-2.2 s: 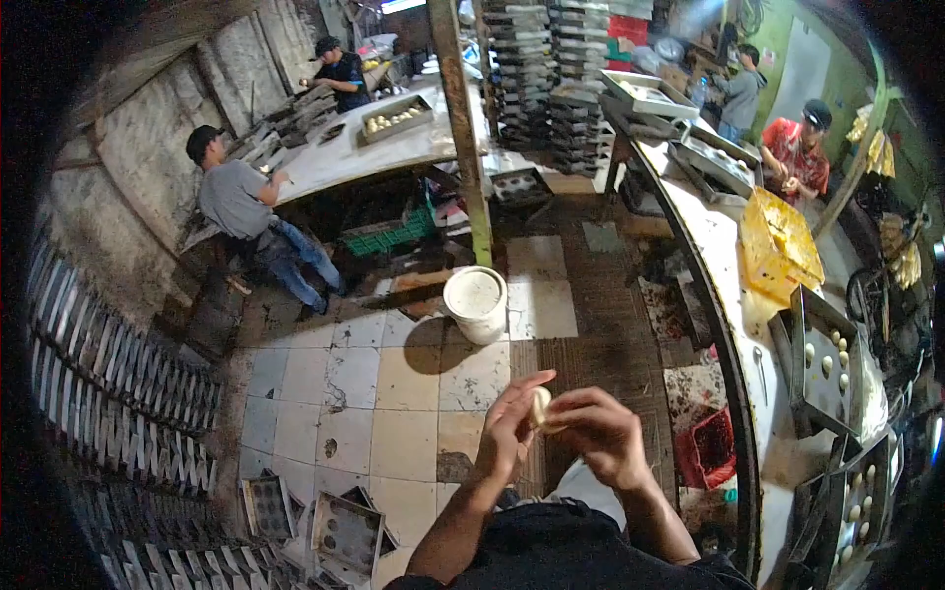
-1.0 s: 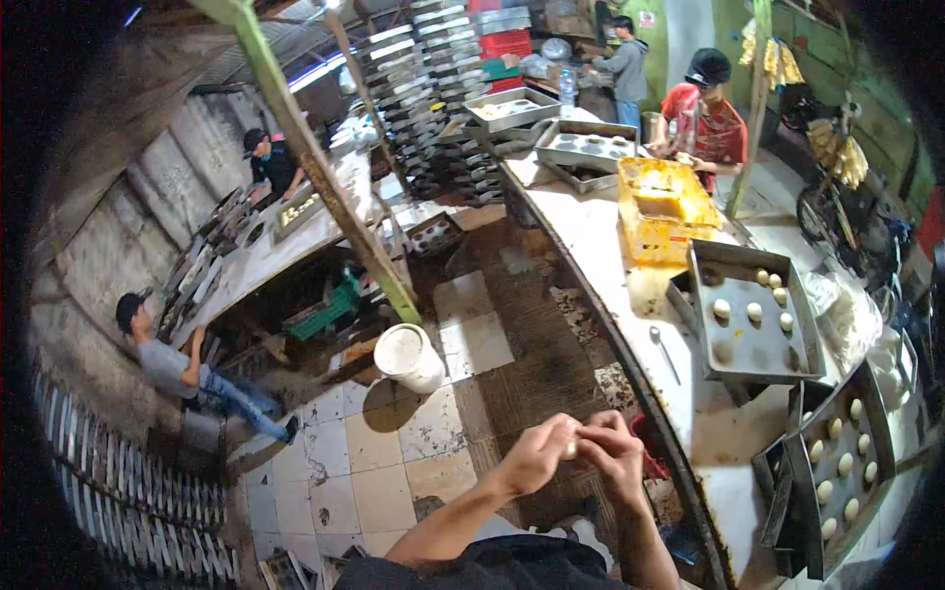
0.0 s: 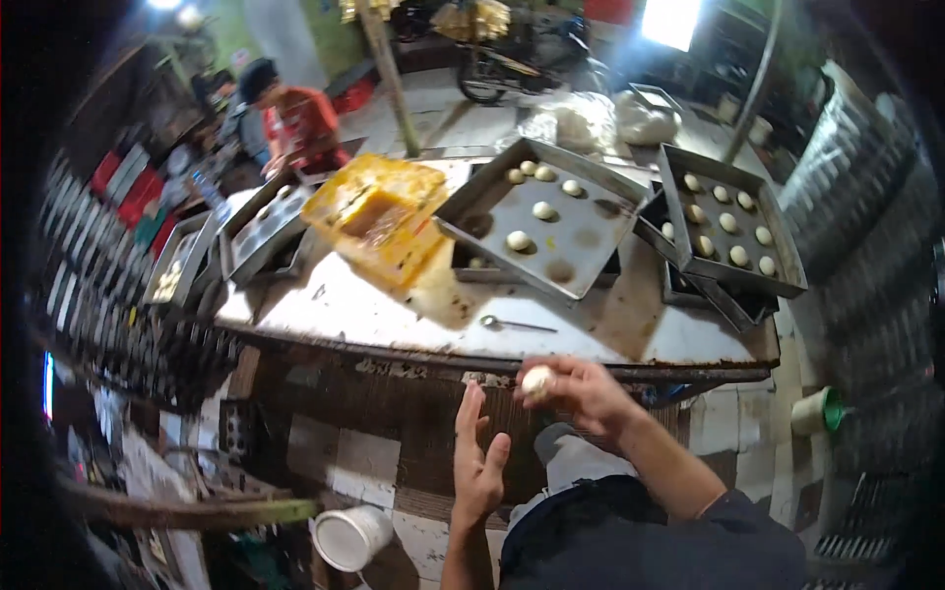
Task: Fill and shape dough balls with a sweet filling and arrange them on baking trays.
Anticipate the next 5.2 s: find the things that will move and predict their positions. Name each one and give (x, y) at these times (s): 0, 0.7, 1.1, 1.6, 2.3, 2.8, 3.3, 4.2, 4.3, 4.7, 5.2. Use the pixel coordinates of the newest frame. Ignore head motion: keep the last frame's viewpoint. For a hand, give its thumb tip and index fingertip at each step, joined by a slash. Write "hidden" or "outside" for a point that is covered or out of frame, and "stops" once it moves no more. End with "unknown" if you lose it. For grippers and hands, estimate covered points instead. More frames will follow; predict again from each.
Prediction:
metal spoon: (517, 324) (517, 324) (517, 324) (517, 324) (504, 316) (431, 271) (359, 227) (379, 227) (386, 246) (380, 234) (456, 304)
pale dough ball: (537, 382) (592, 233) stops
pale dough ball: (515, 176) (513, 176) (456, 221) (377, 453) (404, 353) (330, 299) (330, 298) (329, 283) (321, 279) (303, 274) (370, 289)
left hand: (503, 433)/(479, 388) (518, 176)/(505, 164) (448, 213)/(459, 215) (381, 450)/(376, 439) (391, 348)/(406, 351) (325, 295)/(336, 303) (332, 307)/(339, 306) (315, 286)/(331, 283) (309, 282)/(326, 281) (293, 278)/(309, 276) (352, 293)/(372, 284)
right hand: (545, 381)/(527, 367) (592, 277)/(585, 264) (597, 278)/(588, 268) (456, 395)/(450, 379) (514, 328)/(517, 327) (387, 245)/(390, 244) (374, 229)/(373, 229) (395, 230)/(395, 227) (399, 245)/(399, 244) (389, 231)/(391, 230) (467, 312)/(468, 309)

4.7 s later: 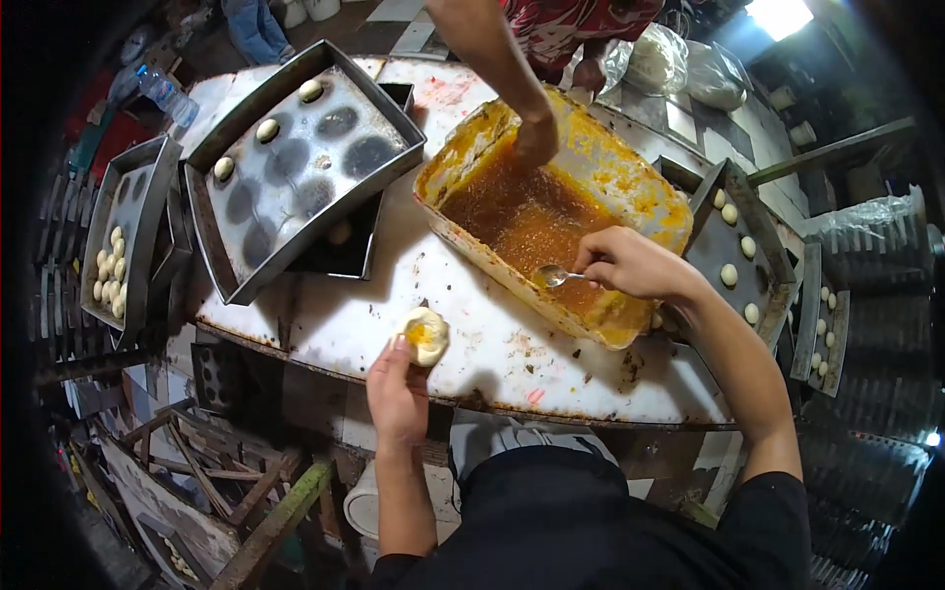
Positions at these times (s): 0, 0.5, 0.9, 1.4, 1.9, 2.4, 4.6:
metal spoon: (569, 276) (631, 372) (671, 382) stops
pale dough ball: (424, 336) (555, 375) (646, 472) outside outside (662, 540) (731, 350)
pale dough ball: (729, 214) (729, 214) (729, 214) (729, 214) (729, 214) (729, 214) (623, 463)
left hand: (398, 338)/(419, 323) (541, 388)/(558, 364) (667, 500)/(656, 466) outside outside (668, 545)/(672, 533) (632, 459)/(635, 451)
right hand: (590, 279)/(586, 272) (638, 381)/(640, 379) (673, 492)/(668, 462) outside outside (679, 544)/(677, 542) (658, 455)/(653, 445)

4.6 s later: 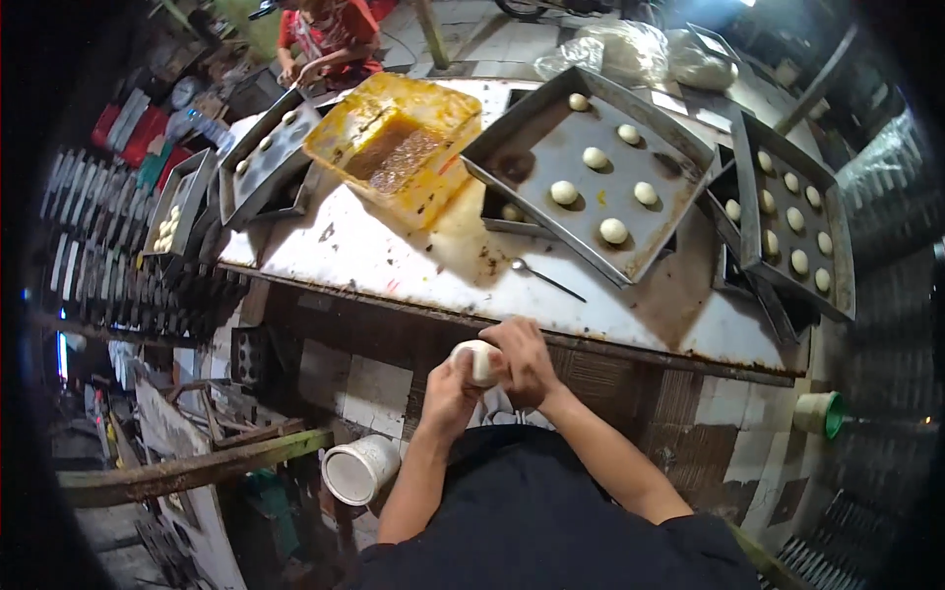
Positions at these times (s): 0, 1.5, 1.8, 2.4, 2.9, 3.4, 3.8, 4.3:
metal spoon: (546, 279) (405, 209) (545, 274) (561, 279) stops
pale dough ball: (475, 363) (393, 220) (433, 263) (410, 412) (398, 557) (519, 528) (698, 460) (689, 164)
left hand: (465, 345)/(482, 345) (357, 216)/(388, 210) (415, 257)/(430, 245) (389, 410)/(396, 389) (387, 577)/(387, 552) (509, 541)/(522, 522) (717, 450)/(703, 446) (636, 241)/(600, 188)
right hand: (497, 344)/(497, 335) (413, 213)/(419, 208) (540, 275)/(540, 270) (447, 431)/(426, 417) (406, 569)/(395, 564) (534, 539)/(522, 531) (711, 446)/(685, 410) (693, 172)/(693, 149)

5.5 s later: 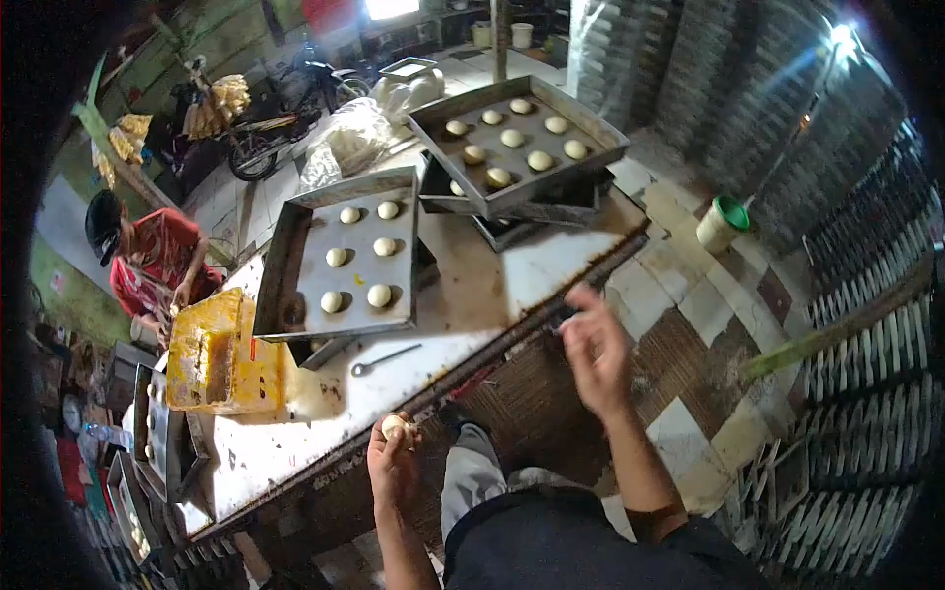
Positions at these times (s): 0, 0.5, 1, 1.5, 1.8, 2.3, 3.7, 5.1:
metal spoon: (384, 358) (384, 358) (381, 360) (228, 384) (226, 389) (221, 399) (382, 365) (382, 365)
pale dough ball: (394, 428) (501, 434) (335, 479) (226, 457) (232, 466) (213, 430) outside hidden
left hand: (393, 424)/(391, 411) (504, 424)/(511, 415) (324, 482)/(336, 471) (218, 462)/(228, 454) (221, 468)/(234, 461) (215, 445)/(227, 428) outside (358, 428)/(328, 412)
right hand: (570, 334)/(574, 312) (500, 420)/(493, 401) (391, 367)/(389, 355) (239, 374)/(239, 372) (253, 397)/(255, 396) (229, 397)/(232, 393) outside (385, 399)/(377, 415)

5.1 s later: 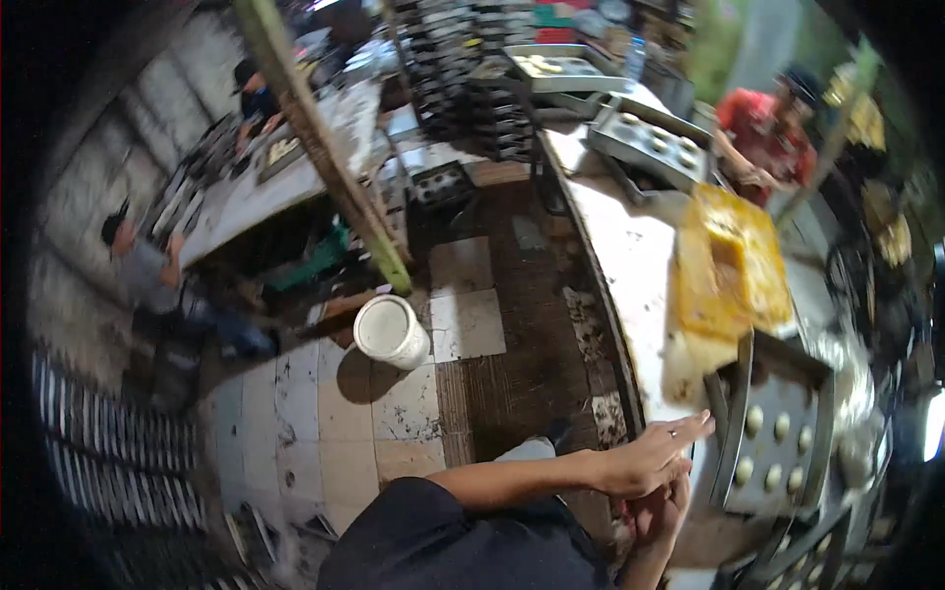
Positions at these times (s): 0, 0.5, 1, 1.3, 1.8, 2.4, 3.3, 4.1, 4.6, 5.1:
metal baking tray: (774, 428) (774, 428) (774, 428) (774, 428) (774, 428) (774, 428) (774, 428) (778, 424) (827, 407) (822, 578)
pale dough ball: (774, 476) (774, 476) (774, 476) (774, 476) (774, 476) (774, 476) (774, 476) (774, 476) (820, 485) outside
pale dough ball: (744, 469) (744, 469) (744, 469) (744, 469) (744, 469) (744, 469) (744, 469) (744, 469) (790, 482) outside
pale dough ball: (796, 479) (796, 479) (796, 479) (796, 479) (796, 479) (796, 479) (796, 479) (796, 479) (841, 476) hidden
pale dough ball: hidden (686, 357) (664, 462) (621, 473) (444, 440) (393, 404) (834, 351) (759, 362) (815, 325) (834, 539)
left hand: (687, 459)/(706, 429) (692, 367)/(691, 339) (658, 478)/(653, 469) (604, 487)/(600, 479) (428, 454)/(421, 443) (365, 414)/(364, 407) (449, 465)/(444, 474) (447, 423)/(448, 428) (445, 408)/(446, 418) (562, 480)/(561, 482)
right hand: (683, 467)/(669, 450) (702, 363)/(680, 350) (669, 464)/(658, 440) (624, 479)/(622, 451) (446, 446)/(450, 422) (388, 411)/(394, 389) (820, 358)/(836, 342) (743, 486)/(735, 476) (777, 521)/(766, 535) outside

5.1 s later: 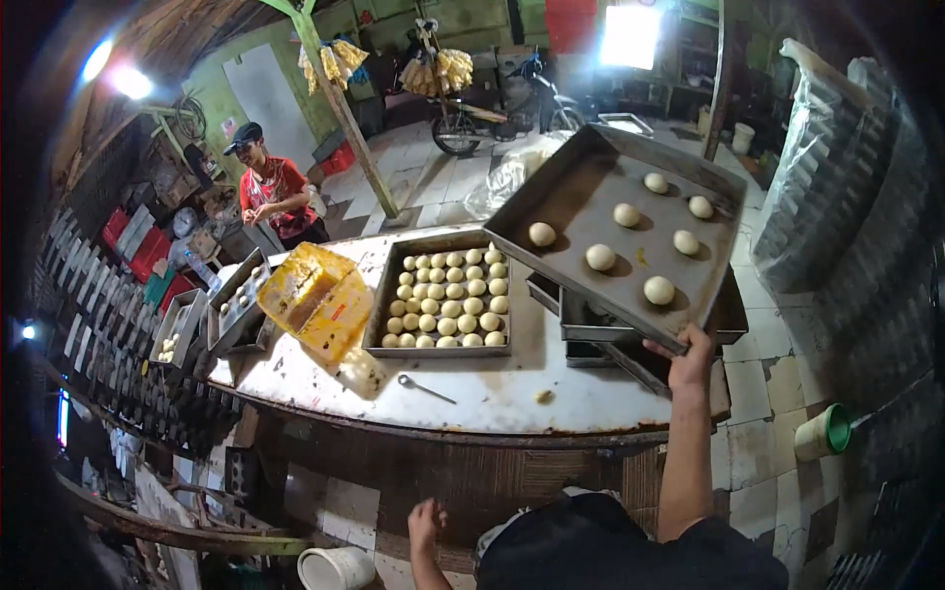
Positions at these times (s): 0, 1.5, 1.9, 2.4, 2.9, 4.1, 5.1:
metal spoon: (425, 388) (425, 388) (425, 388) (325, 320) hidden (433, 408) (433, 408)
metal baking tray: (620, 229) (628, 250) stops
pale dough ball: (685, 242) (683, 269) stops
pale dough ball: (700, 206) (698, 241) stops
pale dough ball: (542, 233) (553, 254) stops
pale dough ball: hidden (420, 388) (365, 453) (288, 373) (270, 373) (320, 439) (571, 537)
left hand: (430, 503)/(437, 503) (422, 391)/(427, 380) (361, 442)/(375, 446) (279, 369)/(292, 371) (256, 367)/(273, 372) (326, 456)/(327, 429) (565, 537)/(571, 517)
right hand: (682, 326)/(678, 330) (507, 434)/(514, 427) (372, 439)/(373, 428) (337, 332)/(334, 324) (315, 336)/(318, 338) (333, 445)/(324, 422) (576, 539)/(575, 529)

